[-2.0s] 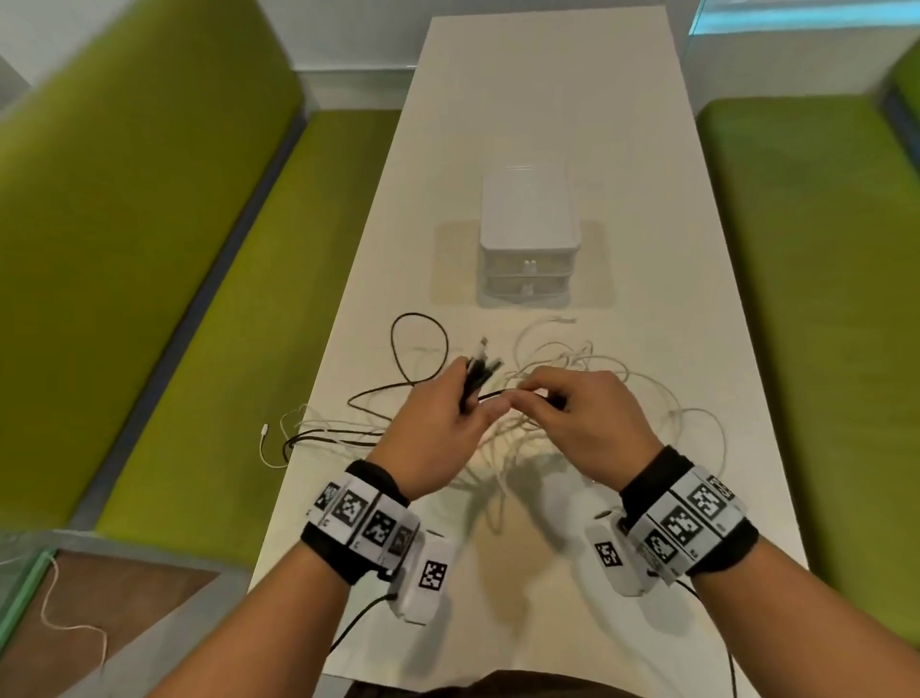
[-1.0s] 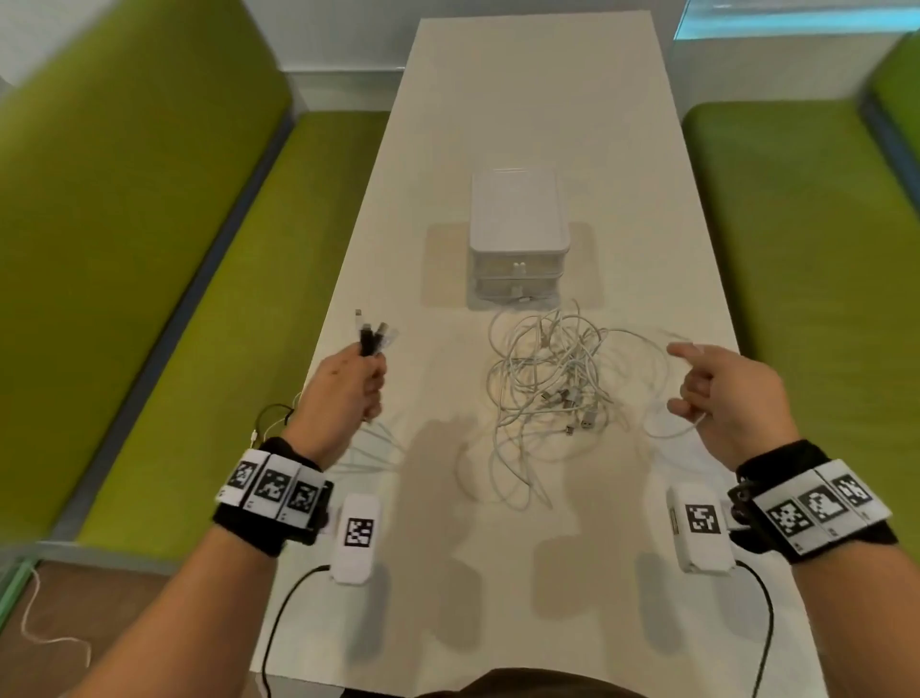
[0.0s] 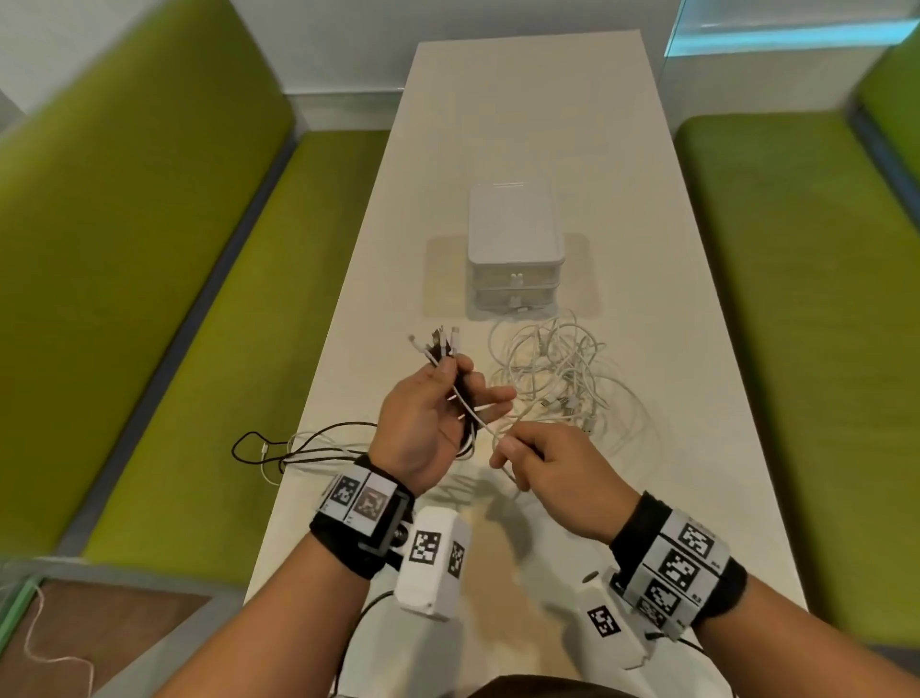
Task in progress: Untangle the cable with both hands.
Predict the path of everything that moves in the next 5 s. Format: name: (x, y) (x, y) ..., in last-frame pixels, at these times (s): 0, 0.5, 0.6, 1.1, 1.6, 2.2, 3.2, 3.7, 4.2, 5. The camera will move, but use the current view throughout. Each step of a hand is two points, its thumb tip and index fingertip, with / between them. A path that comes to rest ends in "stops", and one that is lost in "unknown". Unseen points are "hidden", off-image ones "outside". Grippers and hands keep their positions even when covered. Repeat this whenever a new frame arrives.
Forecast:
bundle of black and white cables: (454, 374) (495, 399) (438, 369) (485, 390) (410, 364) (462, 359) (407, 351) (455, 338) (362, 311) (368, 329)
tangle of white cables: (553, 371) (544, 362) (534, 390) (539, 411) (525, 438) (511, 468) (542, 439) (537, 454) (527, 441) (538, 450)
left hand: (450, 361)/(474, 372) (524, 428)/(511, 405) (472, 389)/(458, 366) (505, 411)/(496, 400) (420, 379)/(428, 362) (480, 368)/(486, 393) (407, 353)/(406, 362) (491, 370)/(486, 361) (412, 329)/(365, 339) (415, 349)/(367, 360)
right hand: (503, 435)/(497, 467) (515, 417)/(555, 417) (547, 393)/(571, 416) (507, 408)/(503, 401) (557, 386)/(539, 383) (491, 427)/(490, 427) (569, 361)/(565, 378) (521, 365)/(510, 360) (545, 388)/(589, 419) (527, 388)/(601, 401)

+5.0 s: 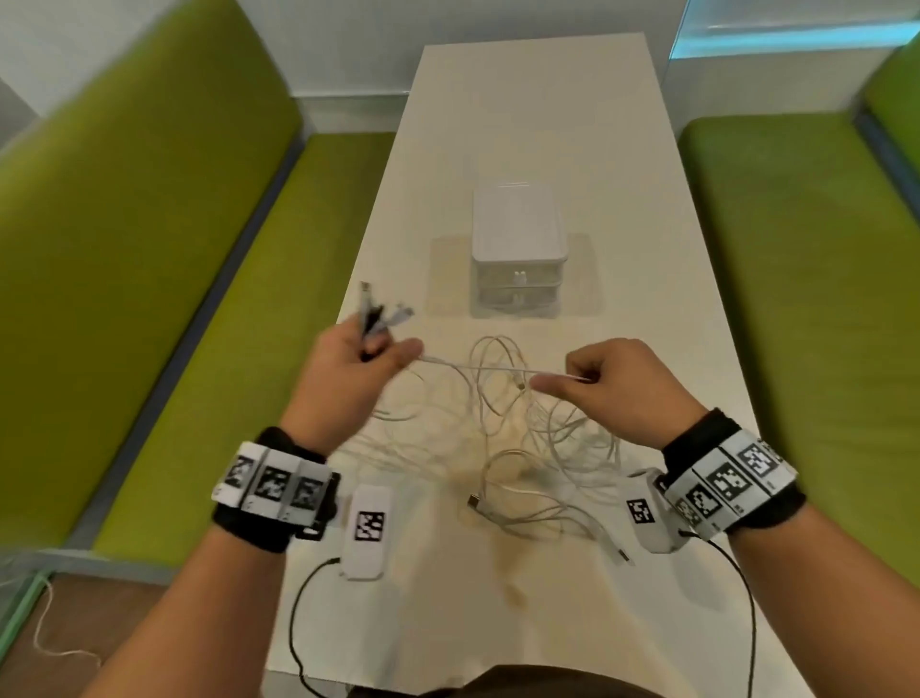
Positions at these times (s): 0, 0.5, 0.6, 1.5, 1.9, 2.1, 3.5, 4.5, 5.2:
bundle of black and white cables: (374, 322) (235, 324) (293, 331) (476, 380) (452, 366) (447, 363) (386, 378) (472, 355) (451, 343)
tangle of white cables: (539, 439) (549, 444) (537, 449) (543, 445) (543, 445) (543, 445) (551, 421) (547, 441) (563, 435)
left hand: (419, 343)/(373, 352) (247, 351)/(223, 353) (313, 367)/(321, 356) (438, 416)/(385, 439) (300, 414)/(302, 415) (226, 413)/(233, 411) (394, 378)/(387, 417) (485, 363)/(496, 379) (484, 376)/(470, 345)
right hand: (529, 381)/(602, 395) (533, 390)/(572, 413) (510, 387)/(536, 406) (555, 296)/(524, 344) (603, 286)/(564, 322) (628, 288)/(594, 317) (498, 500)/(475, 493) (496, 348)/(503, 309) (517, 379)/(523, 381)

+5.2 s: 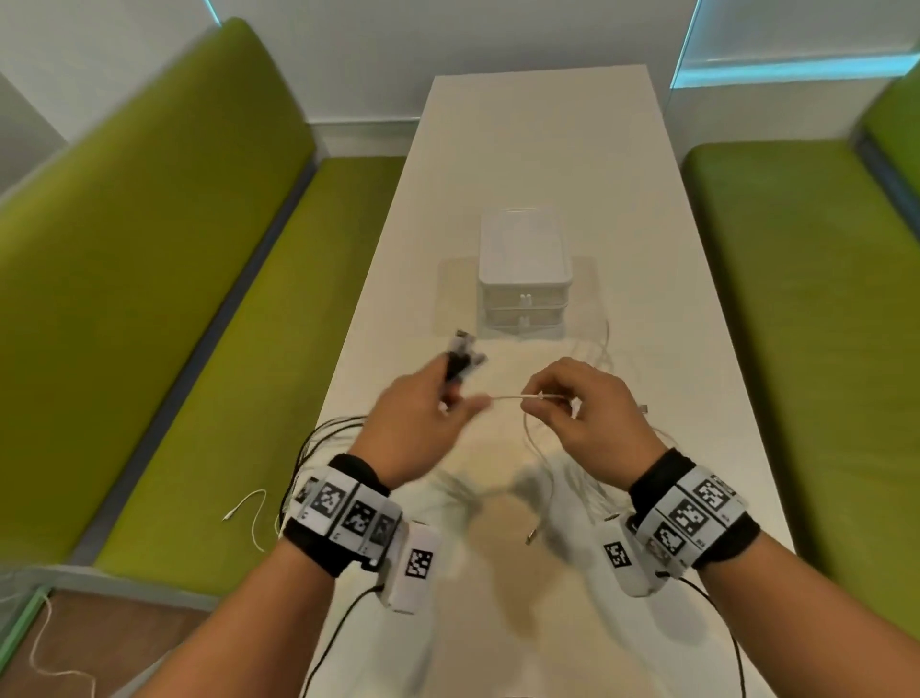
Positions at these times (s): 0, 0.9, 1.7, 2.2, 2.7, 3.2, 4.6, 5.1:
bundle of black and white cables: (457, 366) (397, 367) (470, 390) (420, 373) (446, 381) (468, 384) (490, 412) (423, 359)
tangle of white cables: (568, 461) (580, 471) (568, 493) (570, 493) (575, 495) (556, 485) (565, 484) (565, 477)
left hand: (490, 399)/(476, 367) (425, 396)/(404, 398) (462, 420)/(461, 407) (427, 400)/(415, 392) (491, 404)/(457, 408) (486, 410)/(469, 399) (506, 428)/(524, 432) (445, 365)/(453, 381)
right hand: (522, 401)/(528, 404) (538, 403)/(540, 417) (504, 420)/(490, 420) (520, 403)/(513, 414) (497, 410)/(536, 418) (500, 399)/(493, 402) (511, 395)/(513, 375) (486, 460)/(489, 447)

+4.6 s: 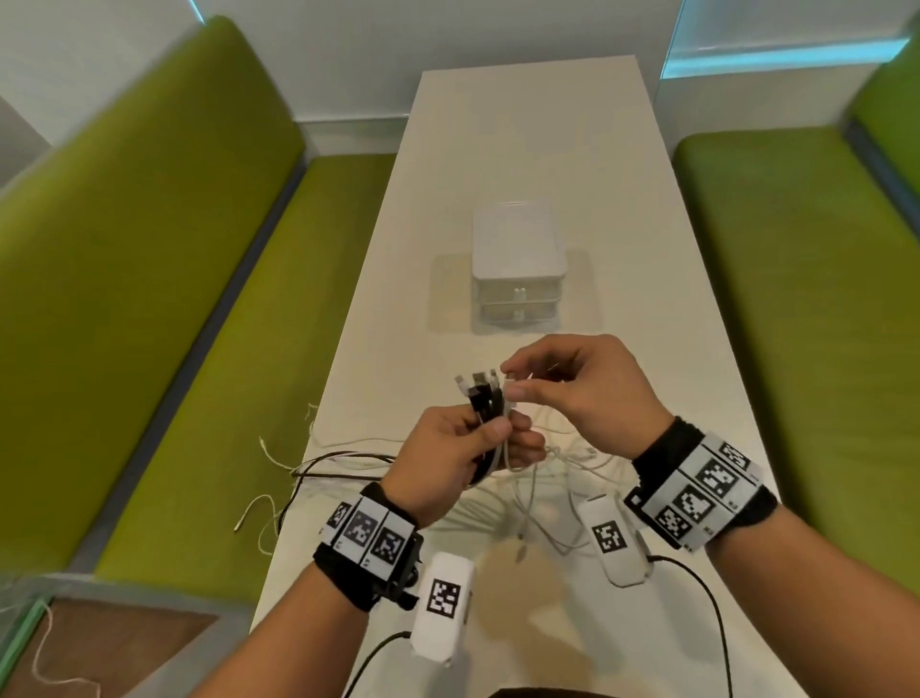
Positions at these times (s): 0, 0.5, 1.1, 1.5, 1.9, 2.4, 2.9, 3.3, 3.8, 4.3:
bundle of black and white cables: (487, 406) (419, 355) (382, 361) (443, 383) (382, 372) (443, 369) (473, 387) (419, 355) (450, 371) (262, 337)
tangle of white cables: (563, 475) (564, 468) (577, 441) (627, 402) (604, 398) (597, 434) (561, 466) (575, 469) (583, 468) (613, 442)
left hand: (504, 422)/(521, 425) (441, 360)/(449, 377) (418, 386)/(399, 388) (449, 409)/(460, 396) (411, 388)/(378, 398) (480, 394)/(451, 397) (505, 413)/(486, 410) (414, 388)/(401, 365) (494, 391)/(466, 397) (271, 366)/(248, 362)
right hand: (508, 389)/(510, 369) (485, 455)/(488, 442) (567, 413)/(559, 406) (500, 430)/(493, 359) (534, 400)/(528, 411) (495, 413)/(540, 398) (500, 410)/(516, 396) (549, 388)/(535, 398) (511, 388)/(547, 407) (536, 526)/(511, 507)

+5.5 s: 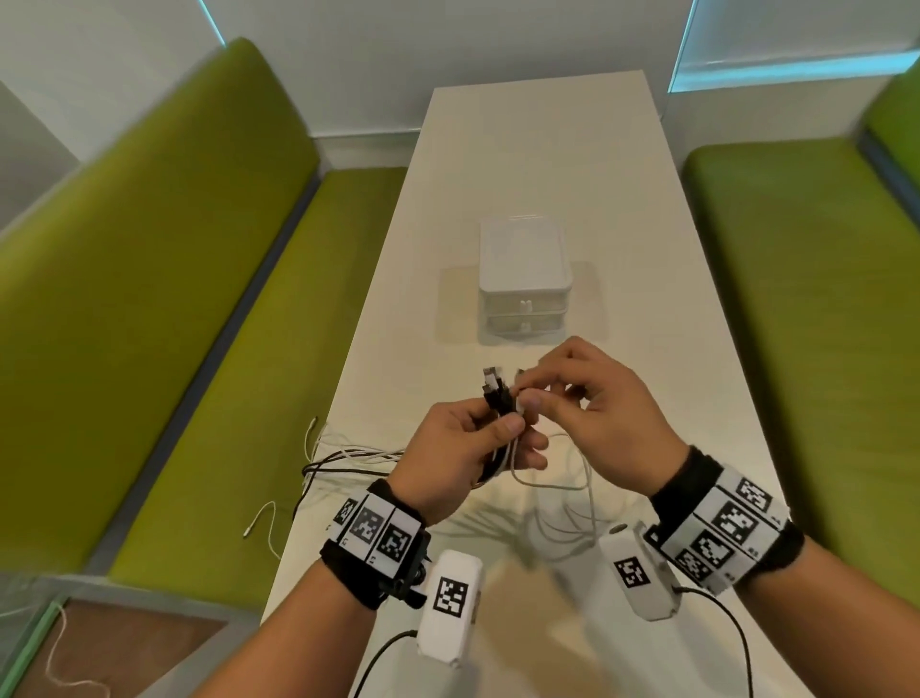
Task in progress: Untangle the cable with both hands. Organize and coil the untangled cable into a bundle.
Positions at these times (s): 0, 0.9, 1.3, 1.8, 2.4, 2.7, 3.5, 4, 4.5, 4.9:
bundle of black and white cables: (499, 402) (482, 395) (483, 393) (425, 383) (419, 380) (453, 393) (439, 383) (508, 413) (385, 348) (459, 373)
tangle of white cables: (563, 489) (557, 466) (588, 463) (587, 469) (593, 466) (601, 475) (593, 468) (542, 498) (574, 435) (539, 453)
left hand: (518, 418)/(534, 416) (509, 425)/(498, 405) (492, 421)/(479, 406) (427, 413)/(415, 392) (429, 403)/(416, 398) (491, 405)/(477, 410) (444, 395)/(452, 406) (518, 426)/(527, 436) (392, 360)/(392, 386) (471, 392)/(481, 393)
right hand: (523, 394)/(516, 389) (539, 418)/(552, 431) (529, 433)/(523, 436) (563, 413)/(555, 425) (554, 404)/(553, 416) (530, 407)/(536, 406) (601, 423)/(590, 421) (532, 410)/(553, 387) (612, 414)/(654, 455) (521, 476)/(529, 382)

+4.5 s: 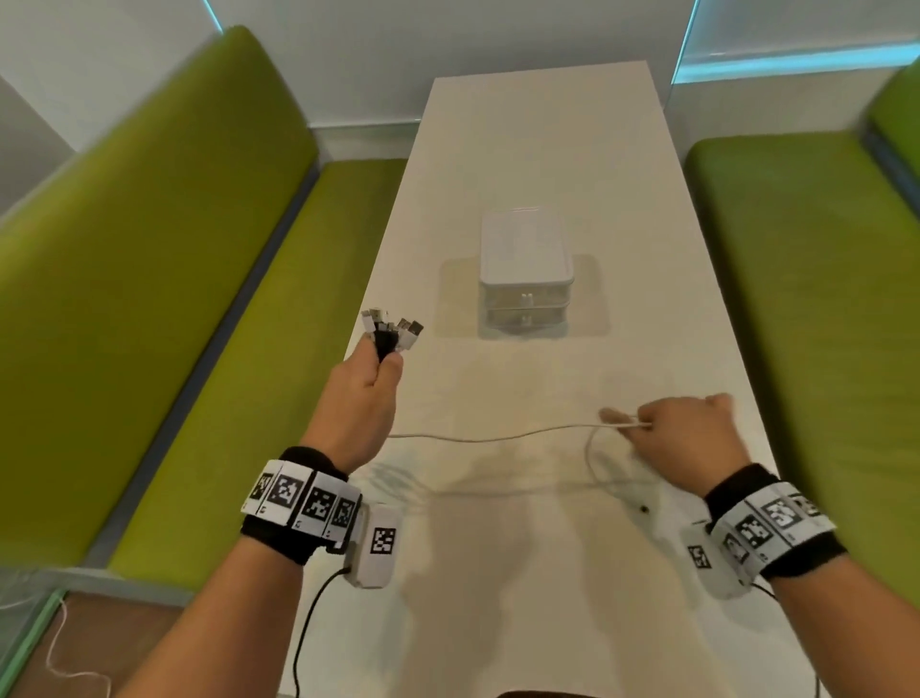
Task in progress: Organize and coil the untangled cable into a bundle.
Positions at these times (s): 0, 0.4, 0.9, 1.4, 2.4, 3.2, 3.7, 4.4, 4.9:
bundle of black and white cables: (385, 341) (460, 366) (487, 327) (475, 403) (494, 414) (510, 437) (517, 421) (502, 379) (519, 384)
tangle of white cables: (575, 429) (540, 447) hidden hidden hidden hidden hidden hidden hidden
left hand: (393, 353)/(392, 379) (472, 386)/(482, 387) (508, 331)/(508, 364) (447, 309)/(450, 329) (390, 301)/(394, 311) (504, 430)/(478, 396) (567, 451)/(555, 392) (423, 377)/(411, 382) (536, 410)/(525, 382)
right hand: (613, 408)/(655, 449) (522, 470)/(530, 376) (472, 431)/(491, 429) (486, 442)/(509, 464) (559, 448)/(608, 461) (544, 432)/(549, 437) (538, 422)/(553, 441) (578, 367)/(580, 410) (531, 382)/(524, 405)

